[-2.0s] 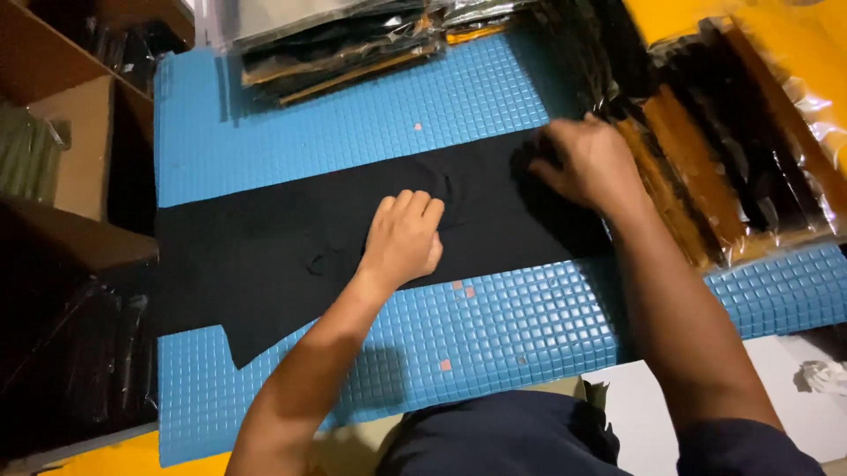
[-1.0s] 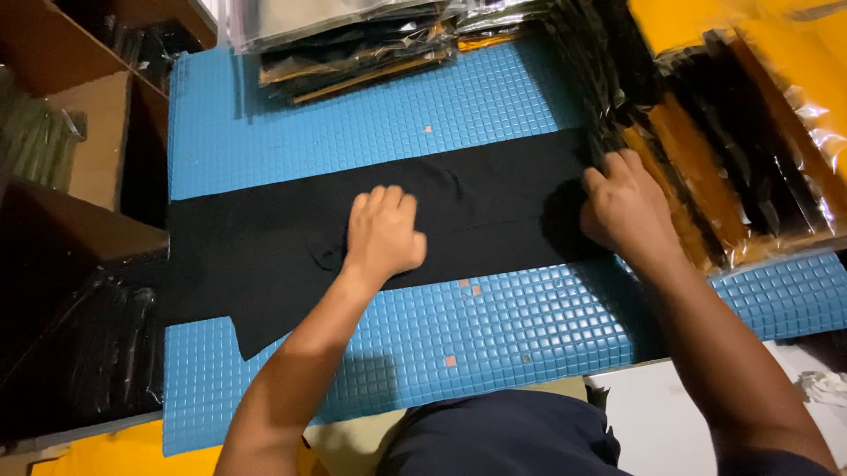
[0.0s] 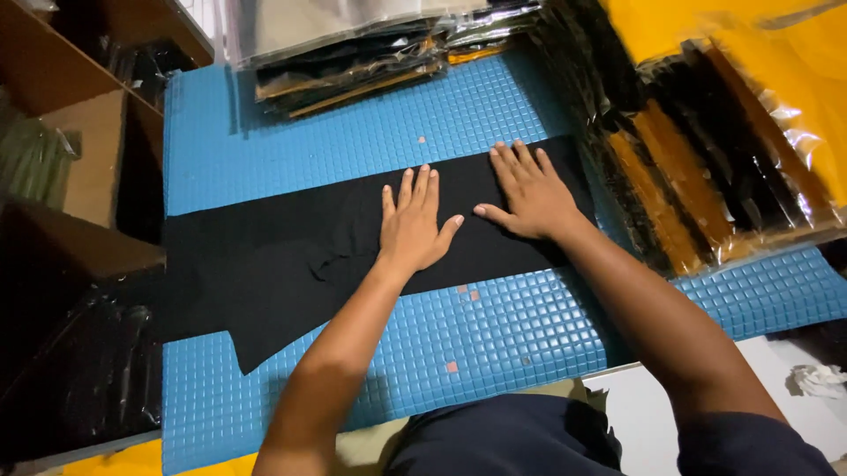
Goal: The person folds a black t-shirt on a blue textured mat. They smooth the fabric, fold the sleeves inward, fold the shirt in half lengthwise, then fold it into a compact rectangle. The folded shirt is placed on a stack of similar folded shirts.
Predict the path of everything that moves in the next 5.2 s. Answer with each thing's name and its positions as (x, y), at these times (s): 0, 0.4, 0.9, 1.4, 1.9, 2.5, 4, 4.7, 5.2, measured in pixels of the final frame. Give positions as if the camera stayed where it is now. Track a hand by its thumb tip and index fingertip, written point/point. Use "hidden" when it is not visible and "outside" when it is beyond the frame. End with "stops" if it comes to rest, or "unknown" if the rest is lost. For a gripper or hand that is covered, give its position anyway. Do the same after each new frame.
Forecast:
left hand: (460, 217)/(434, 175) (390, 226)/(361, 191) (284, 222)/(260, 199) (342, 239)/(327, 209) (287, 246)/(270, 219) (161, 282)/(168, 264) (255, 268)/(220, 249) (247, 263)/(201, 256) (301, 254)/(269, 234)
right hand: (477, 215)/(494, 154) (490, 216)/(521, 149) (480, 200)/(491, 137) (385, 227)/(377, 172) (388, 260)/(375, 193) (277, 390)/(269, 368) (274, 281)/(259, 243) (286, 289)/(287, 241) (351, 235)/(341, 194)

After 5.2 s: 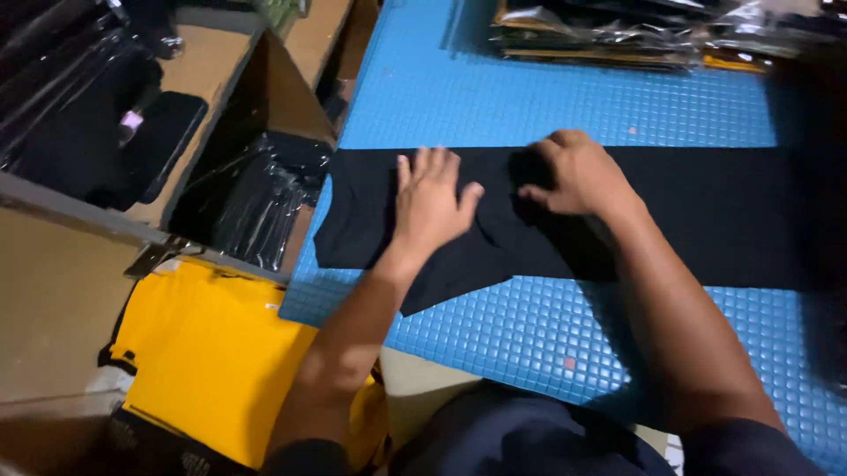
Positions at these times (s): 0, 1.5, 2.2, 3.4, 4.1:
black t-shirt: (549, 216) (542, 211) (531, 210) (547, 216) (543, 213)
left hand: (478, 189)/(456, 157) (601, 240)/(598, 215) (600, 224)/(587, 217) (609, 211)/(574, 158) (554, 201)/(519, 160)
right hand: (525, 193)/(533, 149) (695, 180)/(701, 145) (726, 166)/(735, 142) (638, 210)/(661, 153) (675, 200)/(715, 151)

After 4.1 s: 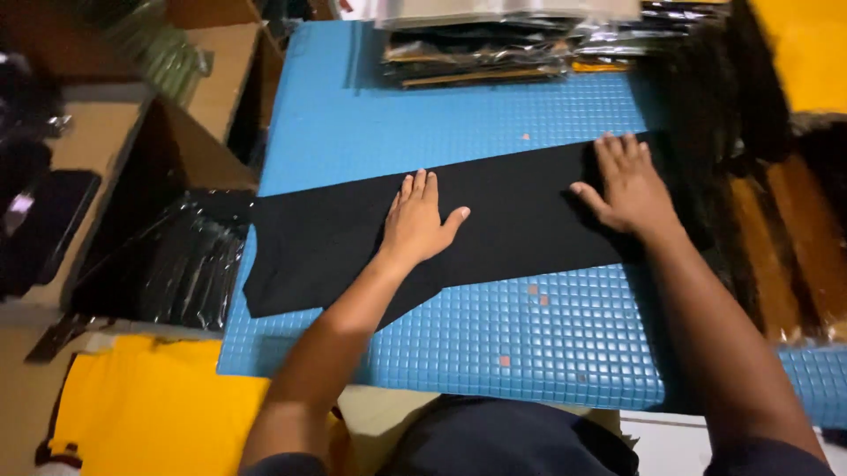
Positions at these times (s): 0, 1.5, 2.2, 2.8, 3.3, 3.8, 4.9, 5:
left hand: (465, 210)/(430, 177) (295, 199)/(289, 187) (370, 218)/(355, 187) (332, 220)/(320, 198) (335, 227)/(328, 199) (333, 227)/(326, 199) (315, 221)/(282, 202) (316, 222)/(304, 203)
right hand: (576, 190)/(599, 141) (337, 251)/(333, 201) (372, 226)/(375, 183) (370, 330)/(347, 287) (333, 352)/(342, 340) (325, 359)/(313, 345) (350, 343)/(345, 345) (351, 337)/(354, 342)

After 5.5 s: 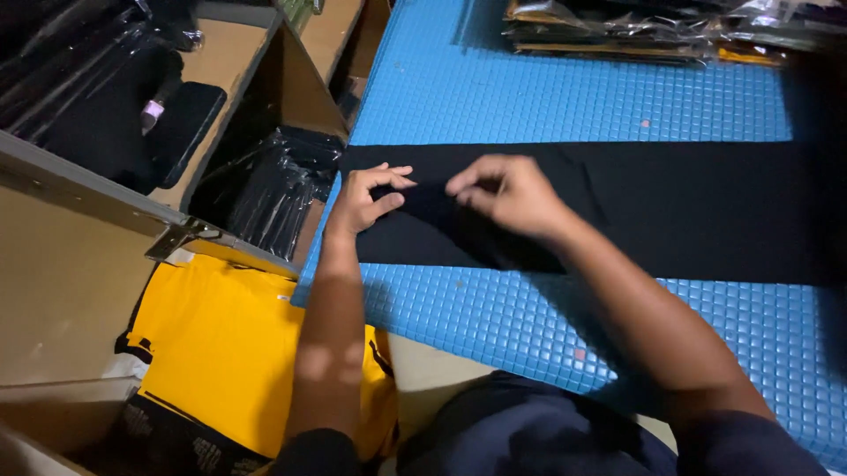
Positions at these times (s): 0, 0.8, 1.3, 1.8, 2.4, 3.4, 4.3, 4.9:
left hand: (415, 194)/(408, 192) (413, 153)/(399, 160) (392, 167)/(391, 165) (476, 180)/(462, 177) (539, 253)/(498, 239) (441, 192)/(421, 158) (533, 235)/(519, 206) (537, 223)/(542, 216)
right hand: (462, 198)/(453, 190) (506, 168)/(502, 159) (491, 160)/(492, 154) (497, 157)/(498, 149) (505, 155)/(503, 149) (480, 249)/(478, 185) (630, 244)/(631, 199) (638, 231)/(650, 217)

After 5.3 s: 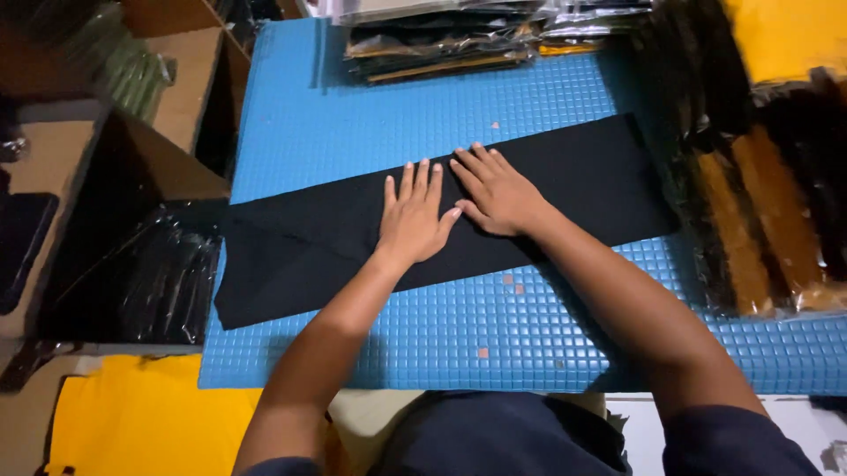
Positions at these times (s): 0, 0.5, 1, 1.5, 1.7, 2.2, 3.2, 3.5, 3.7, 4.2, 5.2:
black t-shirt: (443, 218) (433, 219) (434, 221) (431, 216) (432, 217) (434, 218) (436, 221) (435, 221) (431, 215) (415, 200) (431, 197)
left hand: (458, 208)/(438, 168) (439, 220)/(434, 173) (438, 220)/(438, 171) (472, 244)/(478, 228) (452, 238)/(480, 221) (531, 215)/(533, 189) (469, 193)/(433, 166) (413, 196)/(381, 166) (412, 185)/(384, 153) (413, 161)/(398, 126) (552, 346)/(554, 309)
right hand: (457, 206)/(453, 164) (518, 220)/(525, 168) (555, 250)/(580, 179) (596, 267)/(569, 231) (601, 243)/(597, 240) (569, 228)/(572, 194) (572, 254)/(623, 195) (573, 254)/(622, 198) (566, 255)/(622, 202) (561, 246)/(602, 221) (637, 230)/(597, 219)

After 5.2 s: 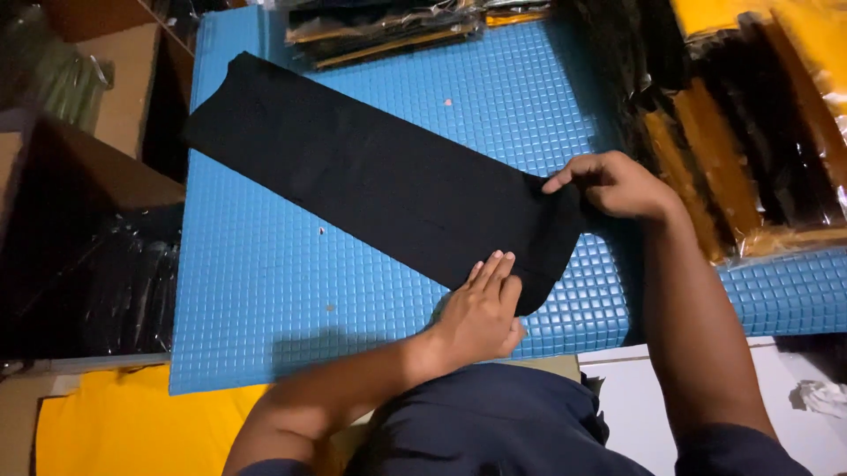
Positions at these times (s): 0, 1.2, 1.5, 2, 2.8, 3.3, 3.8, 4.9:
black t-shirt: (384, 181) (365, 174) (361, 171) stops
left hand: (515, 319)/(515, 283) (446, 259)/(444, 251) (450, 258)/(441, 246) (432, 260)/(428, 258) (427, 272)/(419, 281) (509, 275)/(480, 224) (494, 301)/(462, 236) (498, 257)/(460, 222)
right hand: (588, 197)/(551, 189) (511, 173)/(517, 175) (496, 168)/(499, 167) (489, 166)/(492, 161) (488, 165)/(497, 154) (466, 188)/(458, 162) (488, 188)/(474, 151) (491, 170)/(480, 156)

